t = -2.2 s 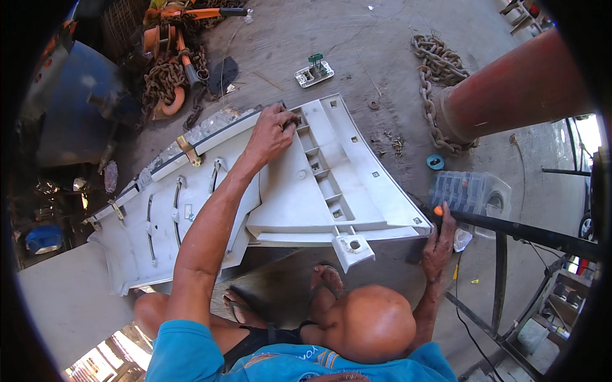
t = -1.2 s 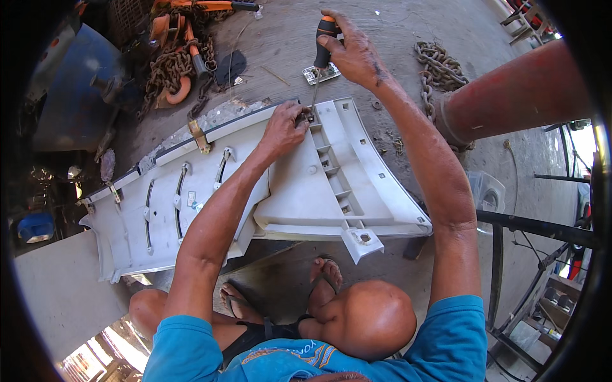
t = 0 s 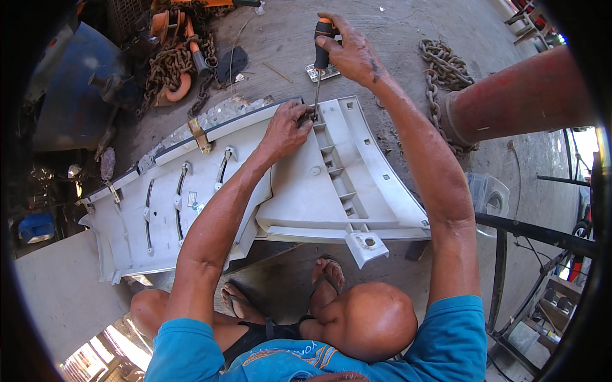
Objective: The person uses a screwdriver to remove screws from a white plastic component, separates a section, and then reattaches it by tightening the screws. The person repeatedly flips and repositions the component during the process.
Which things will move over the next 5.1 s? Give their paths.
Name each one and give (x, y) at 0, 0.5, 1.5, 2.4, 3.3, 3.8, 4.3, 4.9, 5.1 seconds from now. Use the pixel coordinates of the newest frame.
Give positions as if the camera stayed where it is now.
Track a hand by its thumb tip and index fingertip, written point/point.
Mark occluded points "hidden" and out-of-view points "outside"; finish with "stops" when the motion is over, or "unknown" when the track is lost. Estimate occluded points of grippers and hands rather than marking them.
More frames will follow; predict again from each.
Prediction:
left hand: (310, 123)/(310, 110) (310, 123)/(310, 110) (310, 124)/(310, 108) (309, 121)/(309, 114) (321, 112)/(313, 110) (316, 113)/(310, 111) (320, 114)/(315, 113) stops

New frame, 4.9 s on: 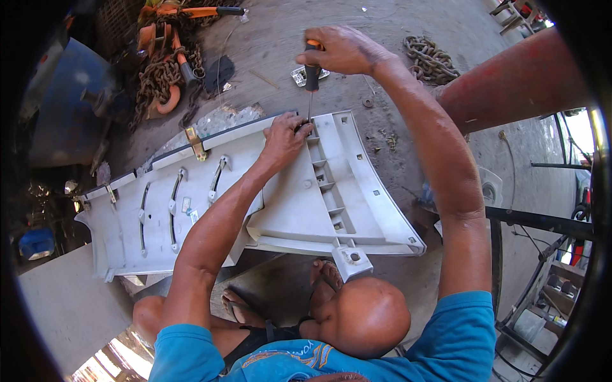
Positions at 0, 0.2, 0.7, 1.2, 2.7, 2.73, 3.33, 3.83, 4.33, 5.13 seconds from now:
black and orange screwdriver: (312, 79) (316, 78) (308, 78) (304, 77) (304, 82) (305, 82) (312, 79) (312, 80) (316, 80) (323, 187)
large white plastic vented panel: (259, 194) (263, 193) (258, 194) (260, 195) (258, 199) (258, 199) (261, 196) (261, 197) (258, 196) (216, 215)
left hand: (312, 126)/(306, 123) (313, 125)/(308, 123) (310, 126)/(305, 125) (311, 126)/(306, 124) (308, 130)/(305, 126) (306, 131)/(304, 126) (311, 129)/(307, 123) (310, 131)/(310, 128) (307, 130)/(308, 125) (185, 277)/(189, 223)
right hand: (291, 61)/(310, 49) (293, 61)/(312, 49) (293, 65)/(308, 48) (293, 64)/(283, 41) (290, 61)/(299, 50) (288, 61)/(298, 48) (302, 57)/(302, 48) (303, 58)/(301, 41) (301, 59)/(313, 45) (419, 245)/(413, 241)

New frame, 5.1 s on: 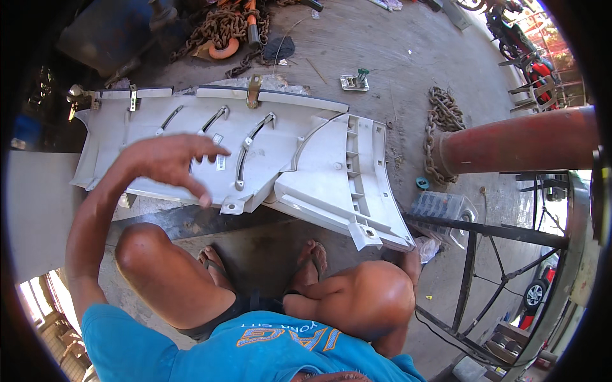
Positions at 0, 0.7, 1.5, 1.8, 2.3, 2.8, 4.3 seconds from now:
black and orange screwdriver: (344, 170) (323, 248) stops
large white plastic vented panel: (263, 155) (261, 152) (245, 156) (239, 159) (246, 157) (247, 156) (235, 156)
left hand: (206, 205)/(225, 155) (206, 198)/(204, 186) (223, 172)/(203, 151) (235, 170)/(218, 146) (240, 175)/(222, 158) (233, 172)/(219, 155) (211, 155)/(213, 148)
right hand: (403, 244)/(396, 243) (377, 225)/(381, 211) (334, 177)/(361, 128) (345, 175)/(327, 116) (347, 164)/(337, 137) (347, 168)/(336, 142) (354, 164)/(337, 122)

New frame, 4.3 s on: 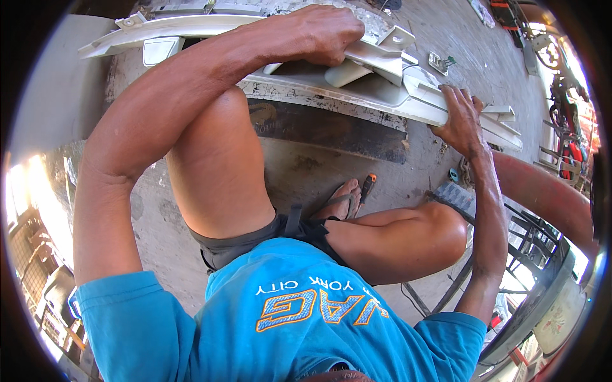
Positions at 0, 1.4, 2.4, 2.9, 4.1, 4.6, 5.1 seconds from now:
large white plastic vented panel: (330, 65) (331, 67) (321, 82) (318, 85) (320, 83) (321, 82) (316, 85)
left hand: (337, 46)/(338, 42) (324, 54)/(330, 42) (320, 125)/(327, 105) (321, 130)/(323, 111) (327, 131)/(328, 107) (323, 121)/(325, 95) (327, 124)/(326, 97)
right hand: (439, 124)/(441, 85) (380, 86)/(391, 78) (357, 136)/(356, 109) (354, 140)/(348, 113) (355, 137)/(347, 110) (357, 145)/(352, 109) (365, 139)/(352, 105)

